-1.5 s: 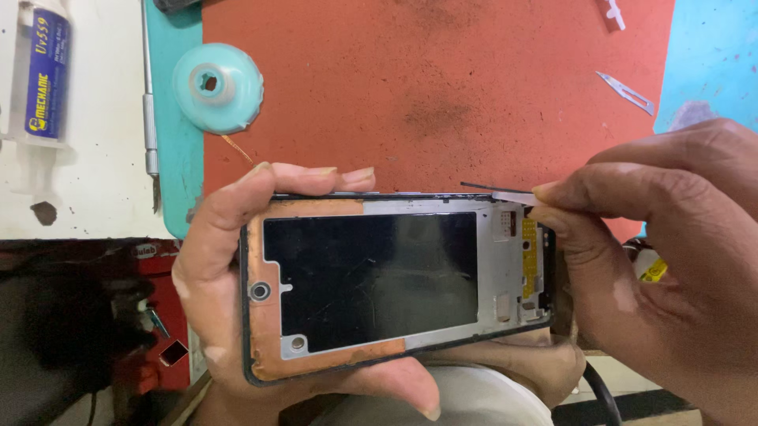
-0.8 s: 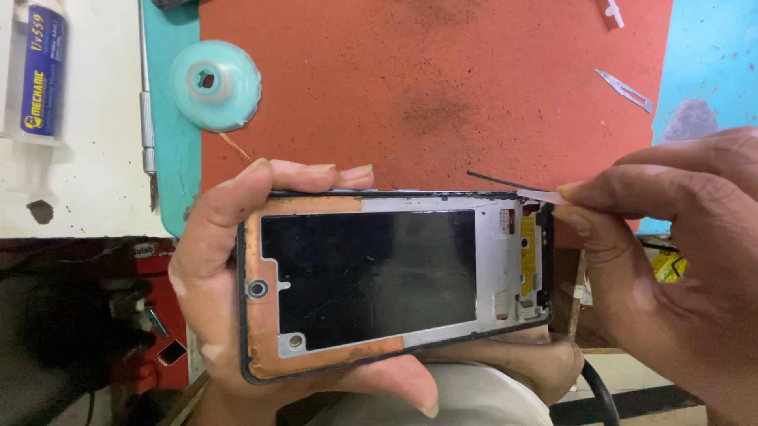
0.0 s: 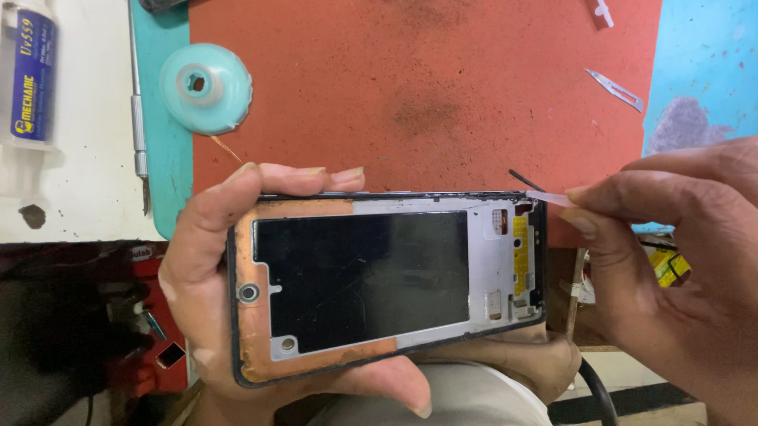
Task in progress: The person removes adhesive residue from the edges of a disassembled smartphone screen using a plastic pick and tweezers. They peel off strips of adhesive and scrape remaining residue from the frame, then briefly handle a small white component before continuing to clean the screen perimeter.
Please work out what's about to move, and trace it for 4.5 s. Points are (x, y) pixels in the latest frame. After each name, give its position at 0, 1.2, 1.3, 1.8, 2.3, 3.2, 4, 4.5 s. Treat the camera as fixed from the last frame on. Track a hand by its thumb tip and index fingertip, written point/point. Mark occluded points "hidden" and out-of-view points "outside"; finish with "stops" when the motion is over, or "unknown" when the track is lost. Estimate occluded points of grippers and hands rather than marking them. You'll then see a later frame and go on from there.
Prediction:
smartphone frame with black centre panel: (388, 284) (399, 284) (402, 282) (398, 281) (396, 285) (388, 235) (404, 235) (408, 235)
translucent white plastic pick: (554, 199) (591, 158) (599, 143) stops
thin black adhesive strip: (527, 181) (489, 191) (491, 189) (464, 188) (466, 195) (454, 175) (491, 175) (491, 174)
left hand: (416, 387)/(290, 184) (406, 390)/(266, 166) (407, 389)/(260, 163) (404, 387)/(260, 160) (401, 386)/(265, 170) (409, 351)/(338, 112) (440, 163)/(427, 168) (441, 169)/(441, 158)
right hand: (570, 219)/(603, 201) (610, 163)/(628, 140) (592, 181)/(601, 158) (572, 209)/(570, 181) (573, 202)/(558, 182) (584, 202)/(555, 176) (584, 195)/(568, 171) (591, 224)/(557, 174)

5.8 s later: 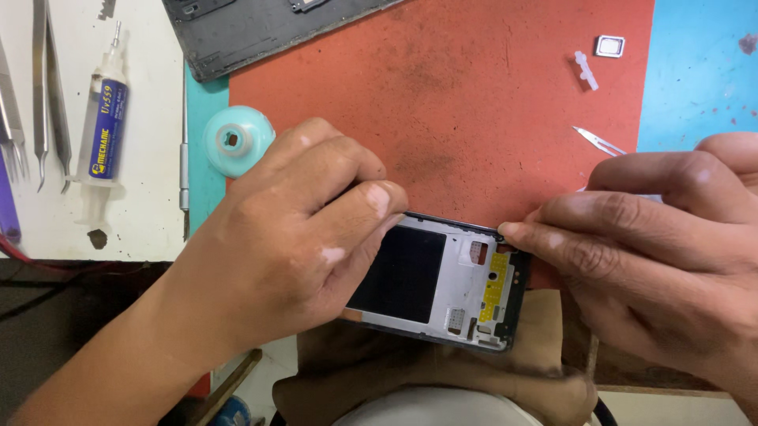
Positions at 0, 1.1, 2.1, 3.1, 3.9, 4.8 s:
smartphone frame with black centre panel: (391, 273) (387, 270) (391, 269) (403, 279) (427, 284) (415, 281)
thin black adhesive strip: (450, 221) (451, 222) (467, 221) hidden hidden hidden
left hand: (395, 213)/(399, 204) (392, 216)/(397, 204) (391, 247)/(435, 213) (393, 239)/(408, 214) (404, 267)/(415, 236) (404, 229)/(399, 217)
right hand: (564, 250)/(514, 225) (562, 256)/(512, 228) (574, 249)/(519, 218) (565, 256)/(579, 241) (500, 268)/(480, 245) (490, 277)/(476, 249)

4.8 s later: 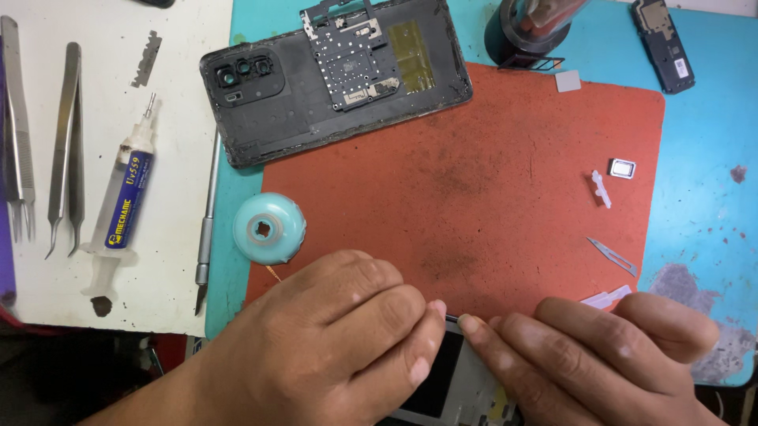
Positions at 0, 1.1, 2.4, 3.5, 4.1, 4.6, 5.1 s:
smartphone frame with black centre panel: (436, 376) (442, 361) (417, 380) (419, 374) (414, 377) (411, 379) (399, 391)
left hand: (435, 334)/(430, 322) (412, 357)/(412, 343) (402, 351)/(417, 333) (400, 420)/(398, 326) (402, 421)/(389, 332) (400, 425)/(386, 334) outside/(388, 341)
right hand: (502, 369)/(488, 338) (513, 352)/(498, 333) (540, 328)/(540, 311) (489, 337)/(493, 322) (460, 328)/(470, 305) (452, 324)/(451, 303) (471, 344)/(468, 303)

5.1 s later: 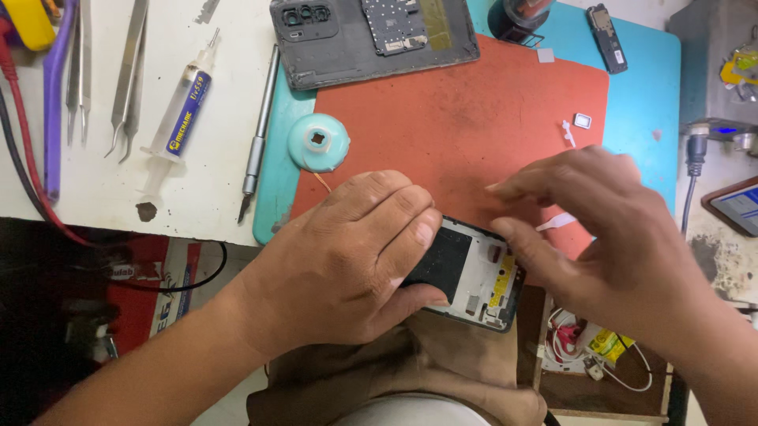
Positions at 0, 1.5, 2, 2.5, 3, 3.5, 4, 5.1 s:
smartphone frame with black centre panel: (441, 263) (430, 261) (424, 265) (427, 263) (430, 264) (435, 263) (434, 263) (446, 266)
left hand: (433, 302)/(435, 219) (432, 341)/(429, 228) (433, 340)/(439, 211) (413, 257)/(426, 179) (421, 218)/(438, 213) (429, 221)/(451, 207) (433, 218)/(451, 209) (452, 216)/(442, 218)
right hand: (498, 225)/(498, 191) (521, 234)/(524, 218) (515, 162)/(525, 137) (490, 346)/(532, 242) (494, 351)/(516, 234) (494, 342)/(494, 232) (493, 342)/(492, 228) (493, 349)/(484, 218)

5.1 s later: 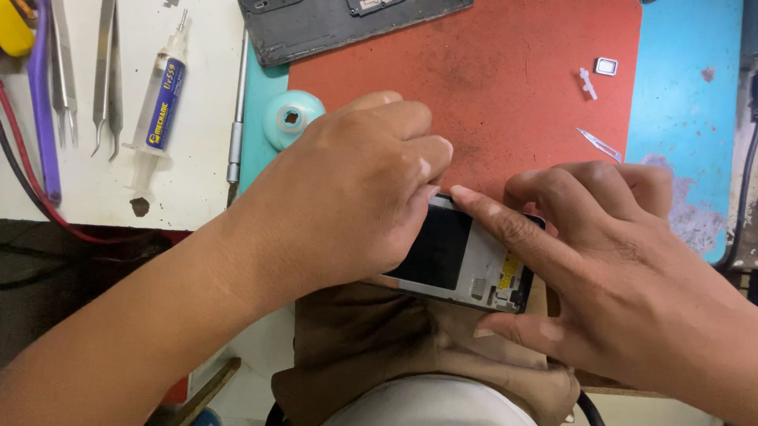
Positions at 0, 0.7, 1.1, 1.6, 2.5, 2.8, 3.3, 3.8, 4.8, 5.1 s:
smartphone frame with black centre panel: (424, 245) (431, 247) (415, 242) (421, 250) (424, 247) (425, 251) (438, 253) stops
left hand: (427, 190)/(414, 193) (411, 184)/(442, 146) (372, 174)/(374, 160) (370, 294)/(352, 173) (358, 303)/(350, 182) (372, 307)/(367, 171) (375, 184)/(378, 184) (402, 187)/(393, 186) (421, 185)/(403, 179) (419, 177)/(402, 179)
right hand: (485, 332)/(464, 190) (485, 336)/(461, 184) (488, 331)/(470, 183) (511, 318)/(535, 183) (612, 203)/(613, 172) (501, 273)/(489, 229) (499, 277)/(482, 227) stops

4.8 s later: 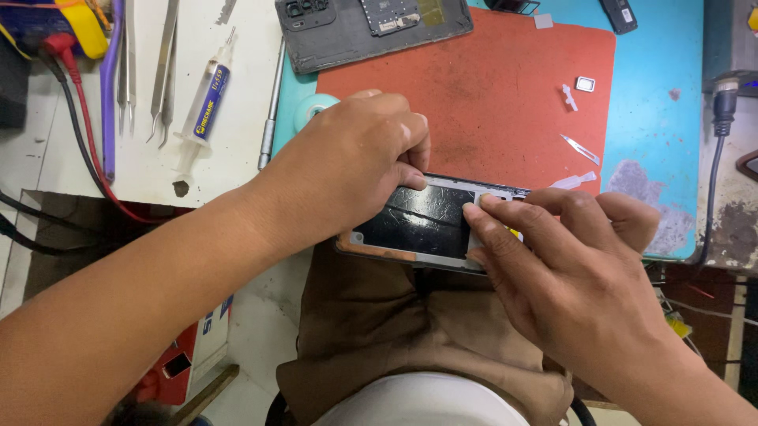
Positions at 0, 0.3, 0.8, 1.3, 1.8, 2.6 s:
translucent white plastic pick: (570, 182) (570, 182) (570, 182) (570, 182) (570, 182) (552, 189)
thin black adhesive strip: hidden hidden (430, 154) (390, 144) (387, 144) hidden
left hand: (420, 175)/(405, 168) (419, 168)/(404, 168) (414, 149)/(409, 141) (371, 155)/(382, 139) (375, 152)/(380, 137) (350, 146)/(377, 141)
right hand: (484, 256)/(473, 208) (483, 256)/(474, 208) (485, 259)/(475, 208) (482, 273)/(477, 220) (573, 220)/(595, 179) (573, 195)/(587, 190)

